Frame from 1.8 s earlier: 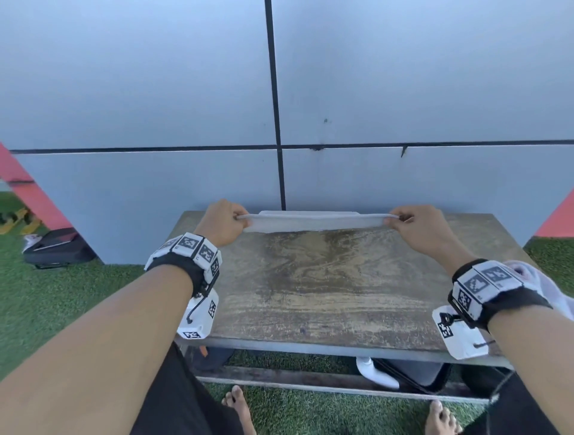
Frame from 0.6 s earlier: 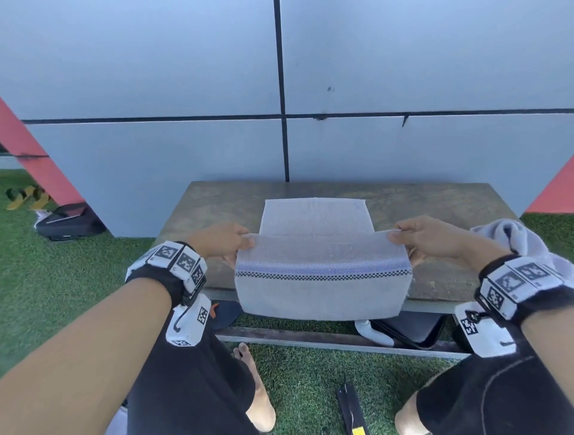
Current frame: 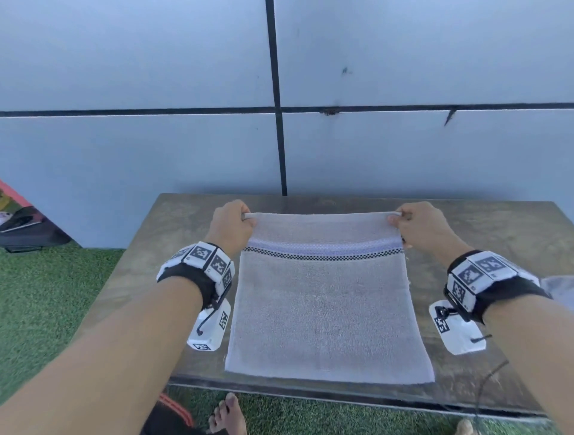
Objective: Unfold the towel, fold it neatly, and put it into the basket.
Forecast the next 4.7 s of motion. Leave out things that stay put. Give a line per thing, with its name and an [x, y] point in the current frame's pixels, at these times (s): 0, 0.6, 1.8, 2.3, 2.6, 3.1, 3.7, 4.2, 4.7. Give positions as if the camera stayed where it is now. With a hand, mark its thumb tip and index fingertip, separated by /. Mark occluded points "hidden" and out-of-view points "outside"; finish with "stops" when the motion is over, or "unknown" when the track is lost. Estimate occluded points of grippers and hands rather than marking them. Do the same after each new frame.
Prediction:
light grey towel with checkered stripe: [326, 296] [327, 298] [335, 332] [334, 335] [334, 332] [335, 331] [335, 329] [340, 187] [332, 290]
left hand: [252, 218]/[246, 221] [262, 227]/[259, 229] [258, 307]/[253, 300] [256, 300]/[251, 302] [251, 295]/[250, 296] [240, 285]/[243, 293] [242, 279]/[243, 290] [215, 104]/[220, 108] [236, 309]/[232, 317]
right hand: [391, 217]/[398, 231] [386, 233]/[385, 235] [417, 299]/[414, 302] [428, 295]/[419, 295] [426, 289]/[428, 267] [427, 287]/[419, 288] [431, 288]/[421, 282] [489, 103]/[478, 104] [440, 322]/[441, 321]

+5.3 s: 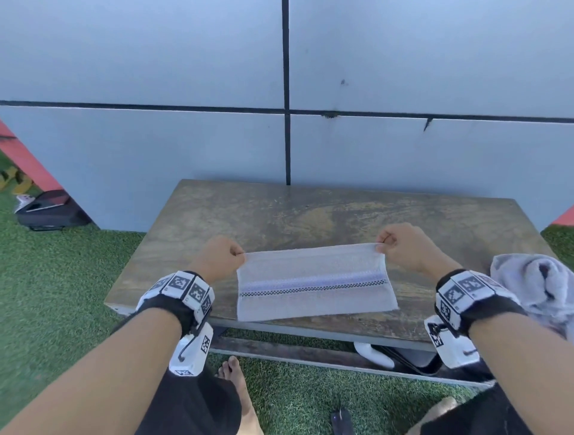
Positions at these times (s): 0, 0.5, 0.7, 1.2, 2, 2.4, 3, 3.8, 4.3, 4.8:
light grey towel with checkered stripe: [316, 283] [314, 282] [315, 281] [319, 206] [318, 266] [317, 266] [318, 264] [319, 268] [329, 284] [331, 276]
left hand: [242, 258]/[237, 269] [248, 254]/[248, 253] [248, 252]/[246, 259] [242, 216]/[241, 212] [248, 273]/[241, 287] [296, 257]/[295, 244] [310, 262]/[306, 240] [294, 268]/[271, 259] [267, 324]/[302, 286] [308, 291]/[303, 300]
right hand: [376, 246]/[377, 248] [368, 248]/[368, 251] [373, 247]/[375, 255] [398, 214]/[395, 208] [392, 281]/[404, 287] [346, 264]/[349, 245] [321, 264]/[328, 240] [346, 266]/[352, 270] [372, 310]/[352, 275] [343, 334]/[336, 305]

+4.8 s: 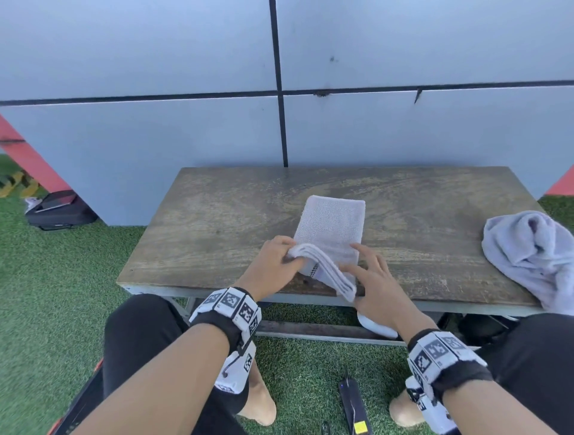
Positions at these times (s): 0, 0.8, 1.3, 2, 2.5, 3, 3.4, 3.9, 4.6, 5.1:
light grey towel with checkered stripe: [329, 242] [325, 247] [326, 246] [325, 243] [319, 243] [320, 248] [322, 251] [317, 247] outside [106, 406]
left hand: [307, 257]/[303, 266] [302, 232]/[291, 245] [303, 225]/[288, 237] [316, 240]/[307, 221] [313, 246]/[309, 225] [307, 249]/[307, 228] [307, 254]/[290, 248] [299, 248]/[301, 239] outside [96, 421]/[91, 420]
right hand: [343, 296]/[335, 270] [344, 241]/[356, 257] [346, 237]/[358, 255] [343, 245]/[340, 238] [325, 247]/[326, 225] [326, 252]/[331, 227] [335, 259]/[350, 247] [336, 255]/[338, 240] [20, 292]/[19, 265] [120, 388]/[125, 390]

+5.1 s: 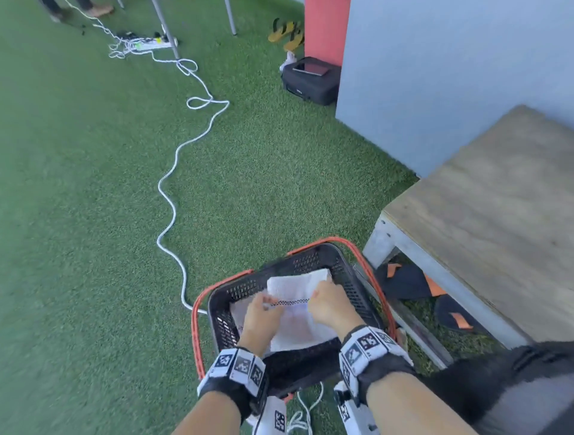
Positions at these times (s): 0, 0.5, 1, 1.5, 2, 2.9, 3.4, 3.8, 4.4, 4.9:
light grey towel with checkered stripe: [299, 310] [311, 293] [319, 304] [319, 304] hidden hidden hidden hidden hidden hidden
left hand: [279, 307]/[276, 302] [300, 300]/[298, 295] [294, 282]/[285, 277] [363, 191]/[367, 185] outside unknown
right hand: [313, 303]/[310, 304] [326, 292]/[323, 292] [312, 265]/[306, 267] [417, 120]/[396, 133] unknown

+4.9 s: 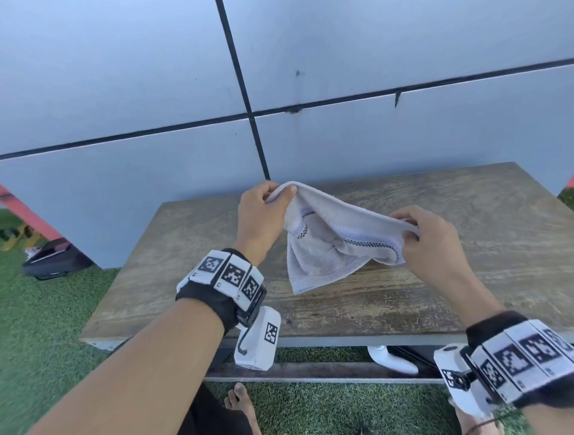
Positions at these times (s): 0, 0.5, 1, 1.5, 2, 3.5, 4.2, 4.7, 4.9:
light grey towel with checkered stripe: [334, 237] [328, 231] [318, 248] [314, 253] [302, 123] [294, 115] [314, 123] [306, 130] [306, 139]
left hand: [292, 184]/[286, 200] [263, 175]/[269, 197] [288, 214]/[270, 240] [307, 242]/[283, 255] [254, 83]/[237, 97] [237, 86]/[234, 94] [249, 91]/[251, 101] [245, 102]/[249, 115] [243, 118]/[245, 131]
right hand: [412, 234]/[392, 223] [400, 213]/[402, 228] [371, 241]/[384, 259] [345, 258]/[338, 270] [365, 69]/[371, 85] [350, 63]/[342, 74] [374, 77]/[370, 91] [371, 91]/[368, 105] [370, 103]/[367, 115]

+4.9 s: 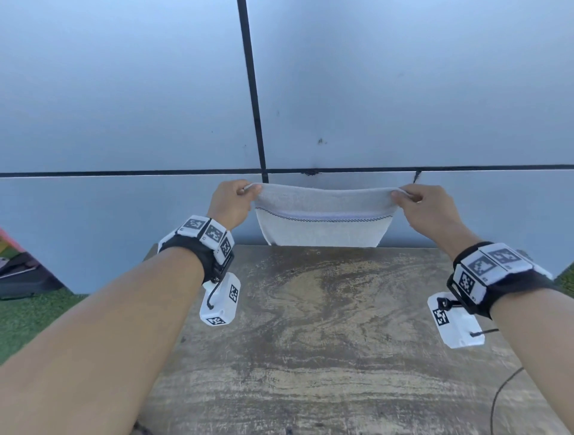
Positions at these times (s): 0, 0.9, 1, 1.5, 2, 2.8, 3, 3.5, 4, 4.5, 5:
light grey towel with checkered stripe: [324, 217] [333, 287] [333, 328] outside [324, 374] [321, 347] [322, 348] [321, 360] [321, 379] [321, 381] [320, 236]
left hand: [259, 185]/[259, 195] [221, 245]/[234, 251] [224, 286]/[234, 290] [217, 431]/outside [241, 293]/[243, 298] [261, 276]/[258, 279] [258, 284]/[253, 285] [251, 316]/[245, 310] [245, 377]/[229, 383] [246, 353]/[245, 351] [215, 156]/[215, 163]
right hand: [396, 192]/[391, 203] [468, 260]/[458, 278] [465, 304]/[460, 325] outside [399, 292]/[400, 302] [371, 277]/[372, 278] [381, 283]/[378, 284] [404, 300]/[404, 302] [412, 367]/[417, 378] [416, 347]/[412, 349] [445, 149]/[432, 152]

